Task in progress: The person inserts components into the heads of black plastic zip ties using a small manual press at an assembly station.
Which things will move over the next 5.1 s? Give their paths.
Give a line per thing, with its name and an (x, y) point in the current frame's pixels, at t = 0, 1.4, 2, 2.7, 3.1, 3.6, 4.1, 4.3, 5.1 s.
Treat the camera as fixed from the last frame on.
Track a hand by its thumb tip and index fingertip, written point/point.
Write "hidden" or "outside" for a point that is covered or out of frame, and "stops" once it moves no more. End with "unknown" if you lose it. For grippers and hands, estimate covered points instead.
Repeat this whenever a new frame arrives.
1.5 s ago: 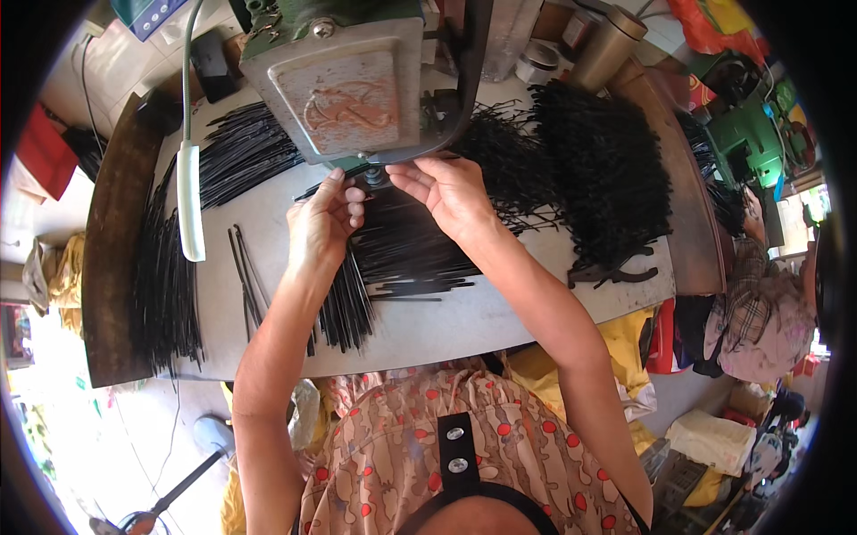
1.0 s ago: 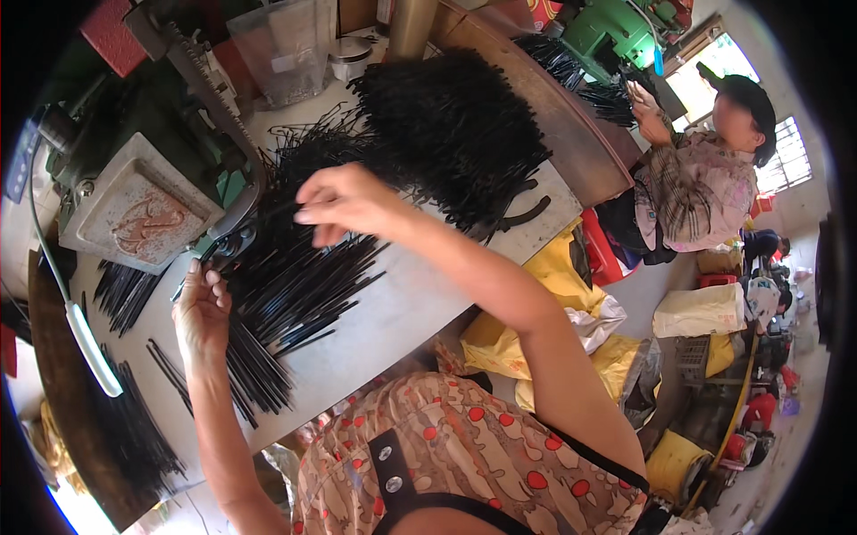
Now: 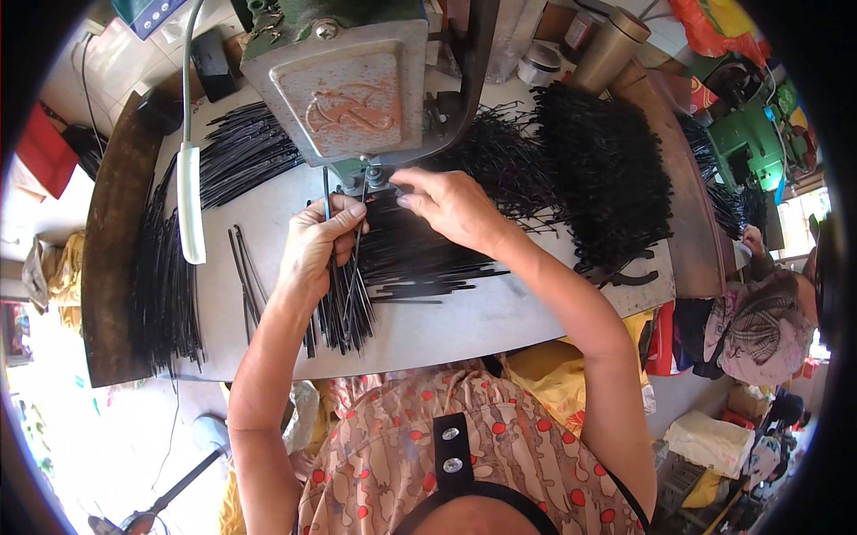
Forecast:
black hinged strip assembly: (340, 251) (347, 251) (345, 253) (351, 258) (352, 255) (350, 256) (350, 256) (348, 256) (289, 240)
thin black rod with tip: hidden (451, 242) (445, 247) (423, 265) (412, 262) (399, 261) (396, 262) (394, 262) hidden
left hand: (362, 208)/(359, 212) (369, 205)/(367, 186) (367, 204)/(366, 186) (371, 211)/(357, 209) (372, 203)/(356, 199) (371, 195)/(353, 193) (371, 197)/(355, 196) (369, 196)/(354, 195) (319, 230)/(309, 214)
right hand: (399, 201)/(395, 182) (384, 174)/(384, 187) (383, 176)/(382, 189) (385, 190)/(385, 203) (382, 183)/(381, 197) (377, 179)/(377, 195) (380, 180)/(378, 195) (377, 179)/(375, 195) (490, 167)/(487, 174)

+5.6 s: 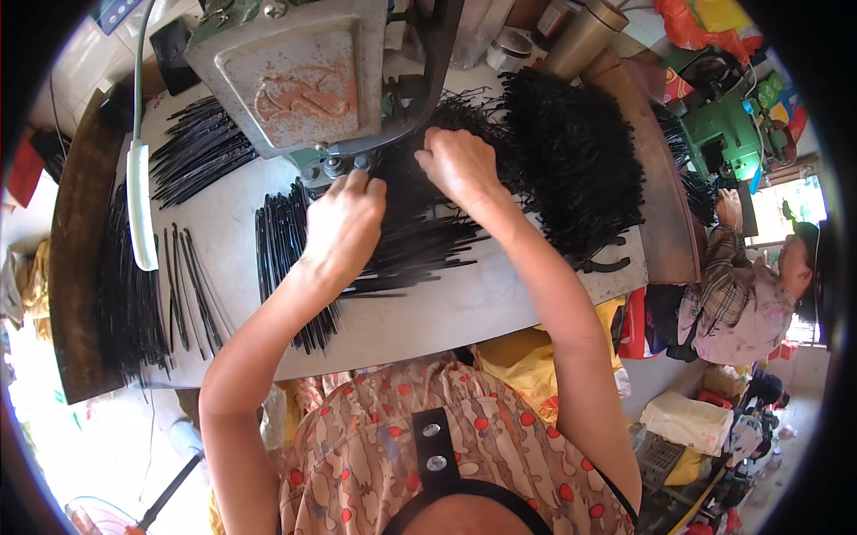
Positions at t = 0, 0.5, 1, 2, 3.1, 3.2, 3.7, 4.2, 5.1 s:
short black strip: hidden hidden (317, 179) (311, 194) (311, 178) (310, 179) (370, 203) (399, 158) (361, 156)
long black strip: hidden hidden hidden hidden hidden hidden (261, 277) (261, 277) (286, 223)
thin black wire: hidden hidden (377, 177) (353, 172) (349, 168) (348, 168) (355, 185) hidden hidden
left hand: (368, 206)/(369, 198) (363, 218)/(363, 211) (301, 201)/(308, 180) (310, 204)/(315, 191) (316, 180)/(316, 169) (314, 180)/(316, 170) (370, 253)/(369, 233) (252, 245)/(249, 251) (307, 203)/(307, 178)
right hand: (423, 154)/(435, 151) (447, 163)/(447, 160) (380, 189)/(374, 183) (361, 174)/(359, 179) (356, 170)/(352, 175) (355, 168)/(352, 176) (350, 171)/(348, 188) (404, 139)/(396, 149) (386, 145)/(379, 144)

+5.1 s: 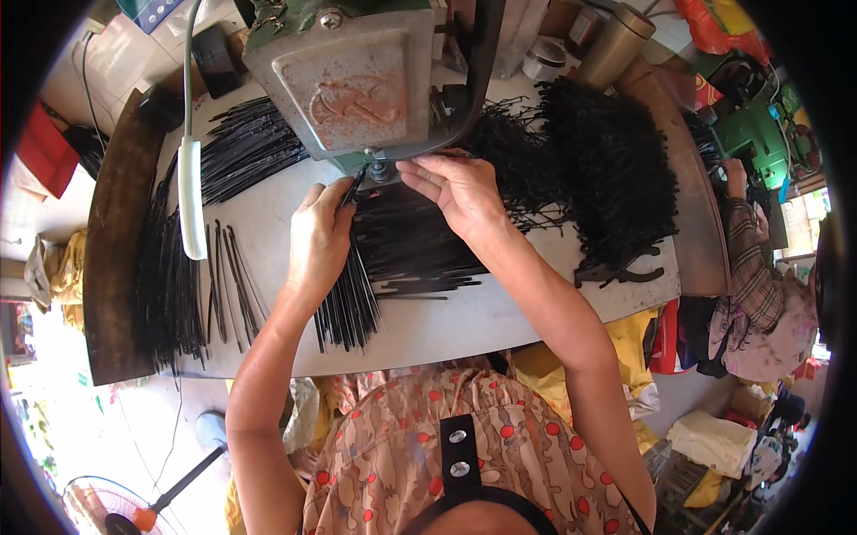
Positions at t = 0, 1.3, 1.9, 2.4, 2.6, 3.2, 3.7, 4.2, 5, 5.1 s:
short black strip: (402, 163) (383, 164) (356, 181) (386, 210) (388, 213) (329, 175) stops
long black strip: (328, 225) (327, 214) (317, 215) (365, 255) (364, 241) (375, 164) stops
left hand: (349, 207)/(348, 182) (339, 208)/(350, 173) (338, 205)/(340, 186) (372, 248)/(372, 255) (375, 241)/(370, 236) (345, 166)/(359, 179) stops
right hand: (425, 153)/(418, 152) (413, 151)/(408, 146) (440, 166)/(439, 172) (383, 202)/(382, 206) (407, 185)/(398, 189) (432, 141)/(421, 141) (431, 139)/(417, 141) stops

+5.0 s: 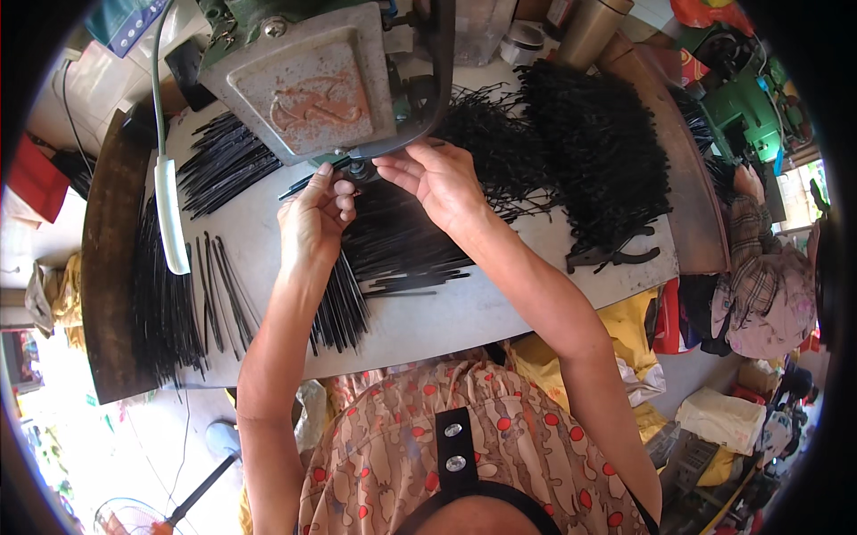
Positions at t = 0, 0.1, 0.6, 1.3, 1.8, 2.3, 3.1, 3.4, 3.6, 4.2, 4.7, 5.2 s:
short black strip: (308, 182) (310, 183) (318, 185) (330, 189) (335, 206) (328, 194) (331, 193) (334, 195) (331, 195) (337, 191) (337, 191) hidden
long black strip: (354, 160) (355, 161) (355, 171) (347, 256) (348, 263) (336, 261) (340, 260) (342, 263) (340, 264) (348, 258) (347, 258) (272, 274)
thin black rod with tip: hidden hidden hidden hidden hidden (450, 229) (451, 232) (445, 236) (427, 248) (400, 253) (376, 254) (277, 305)
left hand: (324, 166)/(340, 176) (327, 166)/(341, 176) (318, 170)/(330, 176) (337, 207)/(341, 200) (354, 208)/(355, 205) (352, 205)/(349, 190) (356, 202)/(353, 187) (356, 204)/(352, 200) (358, 206)/(346, 209) (364, 193)/(347, 197) (360, 193)/(347, 196) (286, 236)/(274, 217)
right hand: (410, 135)/(395, 142) (412, 135)/(398, 142) (448, 157)/(444, 156) (596, 189)/(593, 185) (512, 182)/(493, 166) (382, 172)/(383, 183) (377, 170)/(382, 187) (378, 174)/(380, 188) (381, 181)/(382, 196) (369, 176)/(368, 192) (388, 175)/(386, 189) (479, 159)/(477, 159)

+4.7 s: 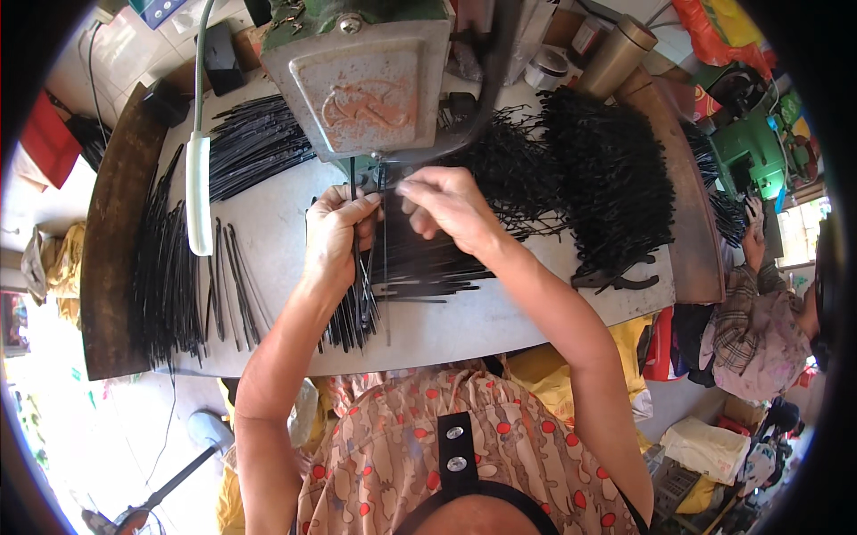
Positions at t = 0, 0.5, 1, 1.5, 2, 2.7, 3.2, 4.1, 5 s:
long black strip: (360, 257) (280, 266) (255, 273) (255, 273) (255, 273) (255, 273) (255, 273) hidden hidden
thin black rod with tip: (386, 257) (280, 298) hidden hidden hidden hidden hidden hidden hidden
left hand: (376, 195)/(362, 197) (296, 230)/(286, 209) (225, 410)/(231, 397) (229, 375)/(237, 356) (188, 419)/(190, 389) (194, 419)/(189, 381) (437, 214)/(440, 208) (410, 207)/(419, 201) (361, 212)/(376, 197)
right hand: (405, 180)/(401, 193) (493, 174)/(491, 174) (731, 273)/(732, 206) (632, 278)/(666, 163) (674, 245)/(710, 105) (688, 160)/(643, 90) (498, 195)/(510, 198) (501, 171)/(499, 167) (419, 215)/(418, 208)

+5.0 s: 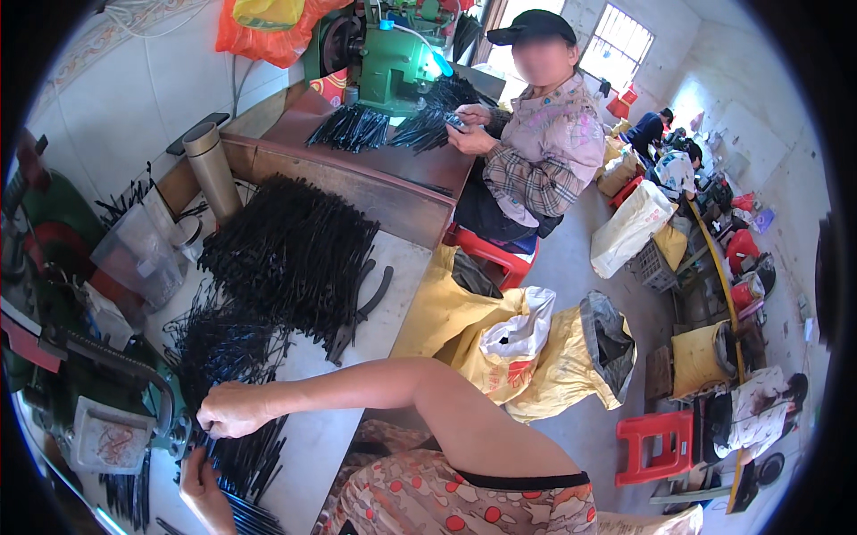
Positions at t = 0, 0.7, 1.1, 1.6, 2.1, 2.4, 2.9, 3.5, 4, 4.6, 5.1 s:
short black strip: (201, 452) (190, 472) (190, 475) (197, 473) (190, 471) (193, 473) (190, 472) (203, 450) (183, 446) stops
thin black wire: (205, 428) (197, 449) (198, 451) (203, 464) (205, 463) (206, 459) (205, 466) (208, 434) (190, 426) stops
left hand: (203, 463)/(198, 447) (176, 472)/(179, 463) (174, 474)/(179, 468) (187, 472)/(196, 472) (197, 472)/(204, 483) (190, 479)/(198, 490) (194, 474)/(200, 485) (208, 467)/(207, 455) (191, 456)/(186, 449) stops
right hand: (218, 438)/(215, 433) (209, 460)/(215, 459) (209, 459)/(214, 460) (217, 472)/(228, 473) (223, 475)/(229, 470) (224, 470)/(228, 465) (225, 477)/(225, 472) (212, 433)/(213, 436) (191, 423)/(193, 425) stops

